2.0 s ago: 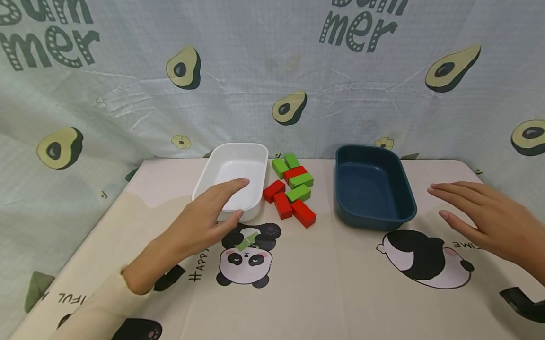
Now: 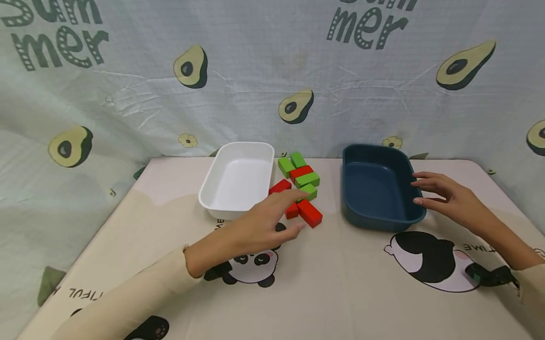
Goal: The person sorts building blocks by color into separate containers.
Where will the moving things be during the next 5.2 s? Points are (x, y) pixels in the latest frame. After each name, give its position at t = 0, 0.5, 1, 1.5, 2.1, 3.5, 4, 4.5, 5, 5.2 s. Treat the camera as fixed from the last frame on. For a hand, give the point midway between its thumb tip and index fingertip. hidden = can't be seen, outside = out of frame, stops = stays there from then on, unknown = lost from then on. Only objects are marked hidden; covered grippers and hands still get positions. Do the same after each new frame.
red block: (310, 213) (310, 213) (311, 213) (325, 223) (326, 223) (327, 225) (331, 219) (334, 212) (339, 201) (341, 197)
left hand: (304, 212) (313, 212) (308, 214) (321, 222) (321, 221) (322, 223) (326, 216) (328, 209) (333, 199) (336, 195)

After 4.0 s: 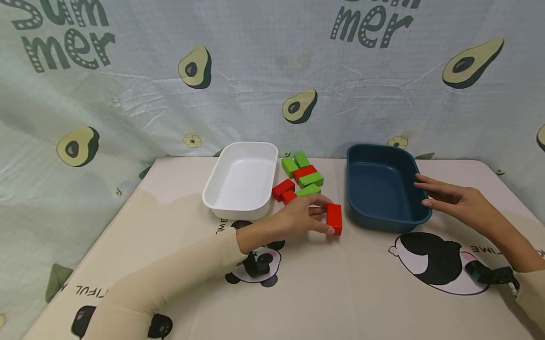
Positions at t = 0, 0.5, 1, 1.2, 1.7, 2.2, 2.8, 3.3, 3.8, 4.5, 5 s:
red block: (335, 219) (338, 212) (342, 201) (344, 197) (349, 194) (355, 189) (358, 181) (363, 181) (371, 184) (374, 185) (376, 179)
left hand: (329, 216) (332, 209) (336, 199) (339, 195) (343, 192) (349, 187) (352, 179) (356, 179) (365, 181) (368, 181) (370, 177)

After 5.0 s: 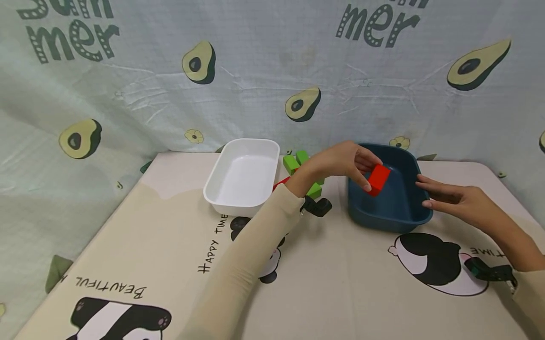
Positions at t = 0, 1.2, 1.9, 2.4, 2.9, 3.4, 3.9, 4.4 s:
red block: (378, 179) (376, 167) (385, 169) (397, 179) (397, 187) stops
left hand: (372, 177) (370, 163) (380, 166) (392, 176) (393, 185) (387, 175) (344, 176) (308, 186)

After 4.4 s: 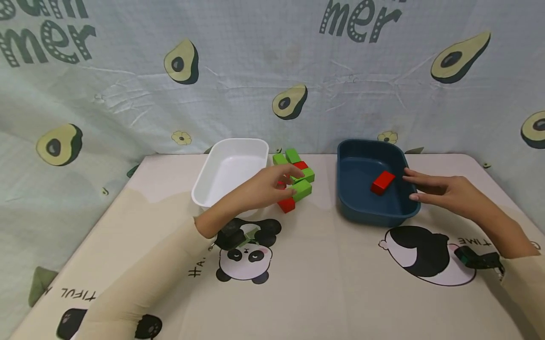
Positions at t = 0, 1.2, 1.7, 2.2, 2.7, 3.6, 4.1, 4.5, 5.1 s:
red block: (286, 203) (286, 203) (286, 203) (299, 214) (302, 215) stops
left hand: (296, 185) (280, 205) (280, 212) (290, 223) (295, 213) (301, 215) stops

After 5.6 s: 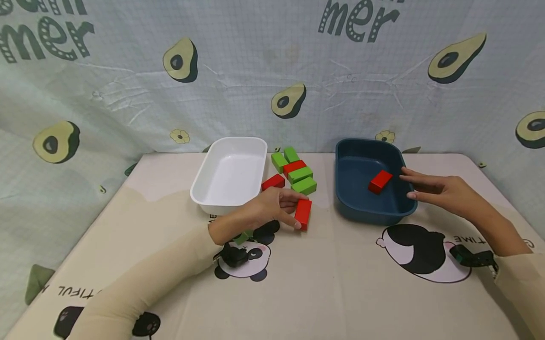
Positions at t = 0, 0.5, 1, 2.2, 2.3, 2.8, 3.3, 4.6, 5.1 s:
red block: (303, 214) (307, 211) (309, 211) (316, 209) (316, 209) (322, 203) (329, 200) (342, 190) (346, 187)
left hand: (301, 212) (305, 208) (306, 208) (313, 206) (313, 205) (319, 201) (327, 197) (339, 187) (344, 185)

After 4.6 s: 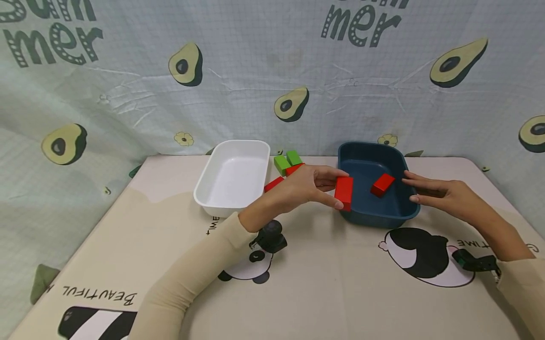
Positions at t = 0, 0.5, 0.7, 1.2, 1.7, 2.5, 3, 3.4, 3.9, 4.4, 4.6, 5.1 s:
red block: (344, 193) (349, 189) (350, 189) (353, 194) (355, 194) (354, 187) (355, 185) (358, 185) (359, 183) (361, 180) stops
left hand: (342, 189) (347, 187) (348, 188) (351, 192) (353, 192) (351, 185) (353, 183) (356, 182) (357, 181) (359, 177) stops

